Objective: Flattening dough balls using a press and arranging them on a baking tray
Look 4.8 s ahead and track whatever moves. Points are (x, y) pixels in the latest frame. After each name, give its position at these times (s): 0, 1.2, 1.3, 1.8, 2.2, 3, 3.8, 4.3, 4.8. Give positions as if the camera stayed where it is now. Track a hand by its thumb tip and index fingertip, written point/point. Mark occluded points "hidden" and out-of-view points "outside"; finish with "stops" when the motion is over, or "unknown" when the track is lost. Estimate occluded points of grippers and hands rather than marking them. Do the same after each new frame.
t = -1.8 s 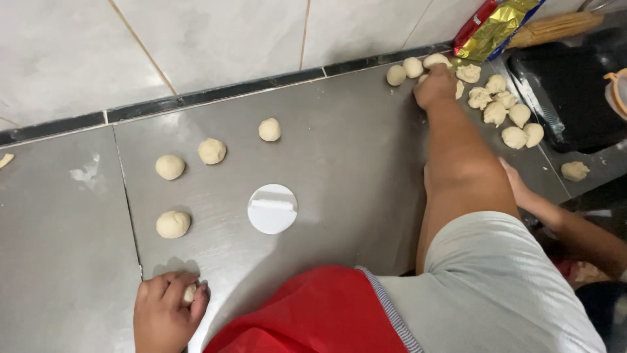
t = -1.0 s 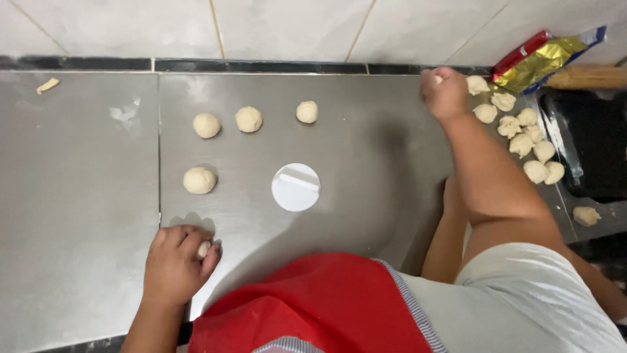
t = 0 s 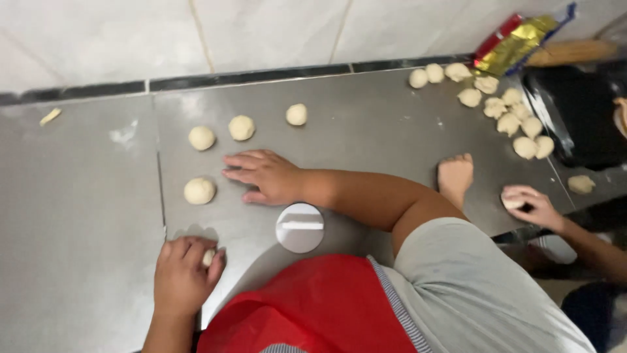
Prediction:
dough piece: (209, 258) (212, 255) (211, 255) (211, 253) (211, 256) (215, 246) (213, 258) stops
dough piece: (434, 73) (434, 73) (434, 73) (426, 70) (330, 152) stops
dough piece: (458, 72) (458, 72) (458, 72) (458, 72) (458, 72) hidden (332, 117) (337, 113) (343, 109)
left hand: (218, 251)/(214, 244) (222, 249)/(217, 243) (223, 249)/(219, 243) (223, 247)/(217, 238) (223, 250)/(217, 243) (226, 241)/(221, 232) (223, 252)/(218, 245) (218, 251)/(212, 242) (221, 251)/(212, 241)
right hand: (246, 199)/(226, 172) (311, 149)/(308, 118) (341, 113)/(344, 89) (421, 71)/(436, 62) (329, 164)/(325, 141) (452, 68)/(454, 63) (328, 121)/(331, 108) (321, 118)/(334, 108) (368, 82)/(375, 75)

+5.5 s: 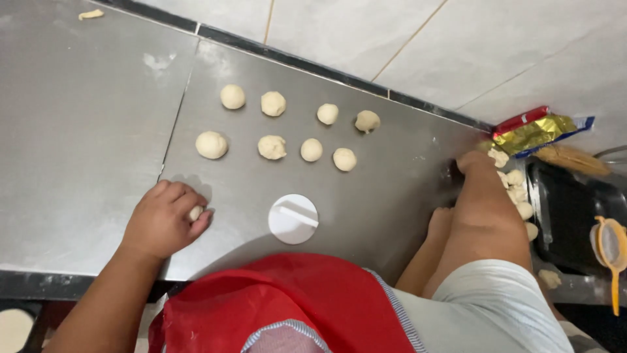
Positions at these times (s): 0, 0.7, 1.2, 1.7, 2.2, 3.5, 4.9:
white plastic dough press: (293, 218) (293, 218) (284, 216) (254, 222) (250, 227) (254, 211) (190, 224)
dough piece: (363, 192) (221, 235) (249, 226) stops
left hand: (208, 211)/(200, 206) (203, 225)/(198, 211) (203, 232)/(202, 226) (219, 250)/(232, 211) (239, 226)/(245, 210) (244, 223)/(244, 198) (181, 232)/(179, 214)
right hand: (459, 151)/(471, 158) (211, 236)/(211, 226) (271, 226)/(285, 207) (241, 234)/(259, 223) (243, 249)/(259, 233) (249, 242)/(260, 221) (189, 238)/(203, 220)

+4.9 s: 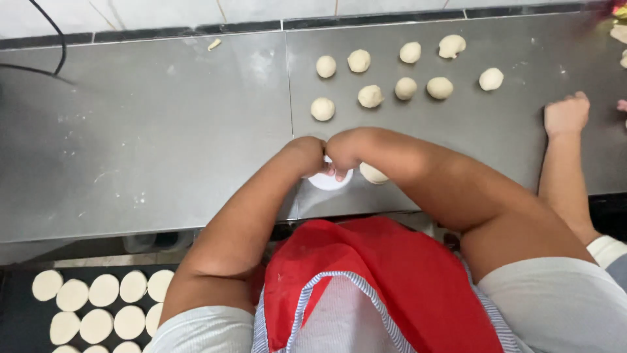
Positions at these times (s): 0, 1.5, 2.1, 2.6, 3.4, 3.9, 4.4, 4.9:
white plastic dough press: (330, 172) (322, 124) (335, 69) (360, 83) (385, 53) (322, 61) (322, 76) (317, 56)
dough piece: (322, 109) hidden hidden (355, 88) (320, 112) (319, 136) stops
left hand: (335, 167)/(325, 159) (320, 114)/(311, 108) (336, 63)/(326, 52) (355, 76)/(347, 50) (320, 124)/(312, 117) (320, 63)/(315, 46) (319, 77)/(315, 71) (317, 54)/(302, 41)
right hand: (337, 177)/(340, 164) (329, 138)/(329, 133) (337, 79)/(348, 66) (362, 95)/(368, 94) (375, 58)/(392, 66) (324, 71)/(331, 62) (327, 79)/(323, 75) (319, 71)/(326, 61)

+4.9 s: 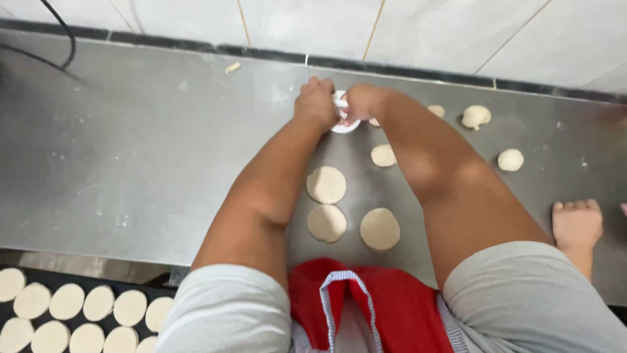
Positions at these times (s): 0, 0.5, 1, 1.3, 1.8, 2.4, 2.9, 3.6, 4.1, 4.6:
white plastic dough press: (342, 112) (381, 130) (384, 117) (379, 126) (369, 130) (384, 160) (367, 175) (414, 164) (404, 169) (398, 177)
left hand: (343, 112)/(330, 95) (313, 134)/(311, 123) (381, 115)/(383, 104) (378, 127)/(371, 116) (367, 128)/(362, 119) (381, 167)/(377, 145) (369, 179)/(364, 167) (410, 179)/(404, 158) (399, 180)/(401, 163) (408, 175)/(401, 167)
right hand: (341, 127)/(350, 117) (373, 151)/(398, 141) (381, 128)/(391, 116) (378, 131)/(383, 122) (371, 131)/(375, 126) (384, 172)/(396, 161) (367, 184)/(375, 173) (412, 182)/(422, 167) (406, 184)/(414, 175) (393, 196)/(399, 191)

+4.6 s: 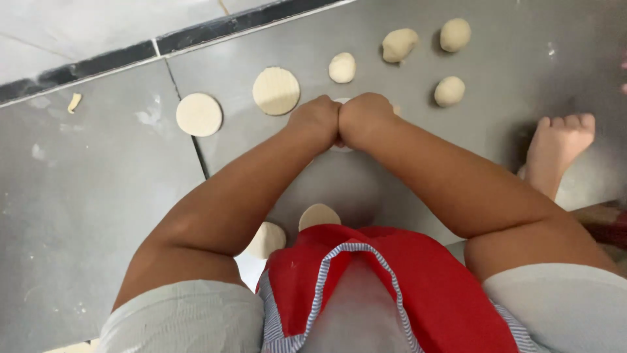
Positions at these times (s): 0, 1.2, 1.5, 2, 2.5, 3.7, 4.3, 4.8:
white plastic dough press: (341, 132) (457, 149) (401, 183) (384, 190) (385, 189) (336, 72) (397, 28) (397, 51)
dough piece: (342, 68) (342, 68) (342, 68) (342, 68) (342, 68) hidden hidden (388, 46)
dough piece: hidden (395, 176) hidden hidden hidden (376, 182) stops
left hand: (347, 138)/(339, 125) (393, 198)/(406, 170) (389, 200)/(396, 168) (379, 179)/(373, 172) (377, 181)/(376, 172) (327, 75)/(318, 55) (400, 31)/(391, 8) (403, 57)/(399, 20)
right hand: (345, 152)/(351, 140) (462, 178)/(483, 166) (407, 204)/(421, 192) (376, 206)/(388, 192) (383, 207)/(395, 192) (323, 79)/(330, 65) (393, 47)/(405, 27) (398, 77)/(400, 68)

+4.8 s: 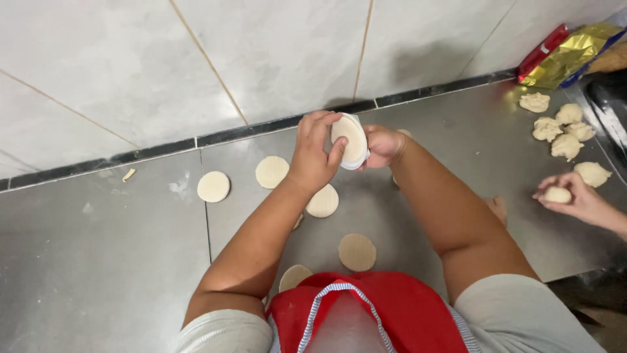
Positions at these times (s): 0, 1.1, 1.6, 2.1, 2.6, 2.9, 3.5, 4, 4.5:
white plastic dough press: (351, 141) (359, 138) (358, 151) (356, 140) (391, 169) (386, 204) (427, 242) (457, 208) (396, 214)
dough piece: (347, 139) (294, 149) stops
dough piece: (404, 133) hidden hidden hidden (384, 172) (380, 215) (372, 282) (340, 167) (340, 167)
dough ball: (400, 173) (400, 173) (400, 173) (400, 173) (400, 173) (400, 173) (400, 173) (396, 175) (376, 228)
left hand: (345, 139)/(338, 118) (349, 140)/(347, 127) (350, 155)/(348, 143) (349, 136)/(347, 130) (362, 162)/(361, 147) (380, 221)/(374, 195) (371, 275)/(367, 258) (400, 186)/(394, 160) (372, 227)/(381, 190)
right hand: (353, 157)/(354, 152) (351, 147)/(362, 137) (352, 160)/(360, 150) (350, 152)/(356, 143) (386, 168)/(394, 167) (390, 206)/(378, 200) (425, 237)/(422, 247) (453, 202)/(457, 218) (392, 222)/(408, 220)

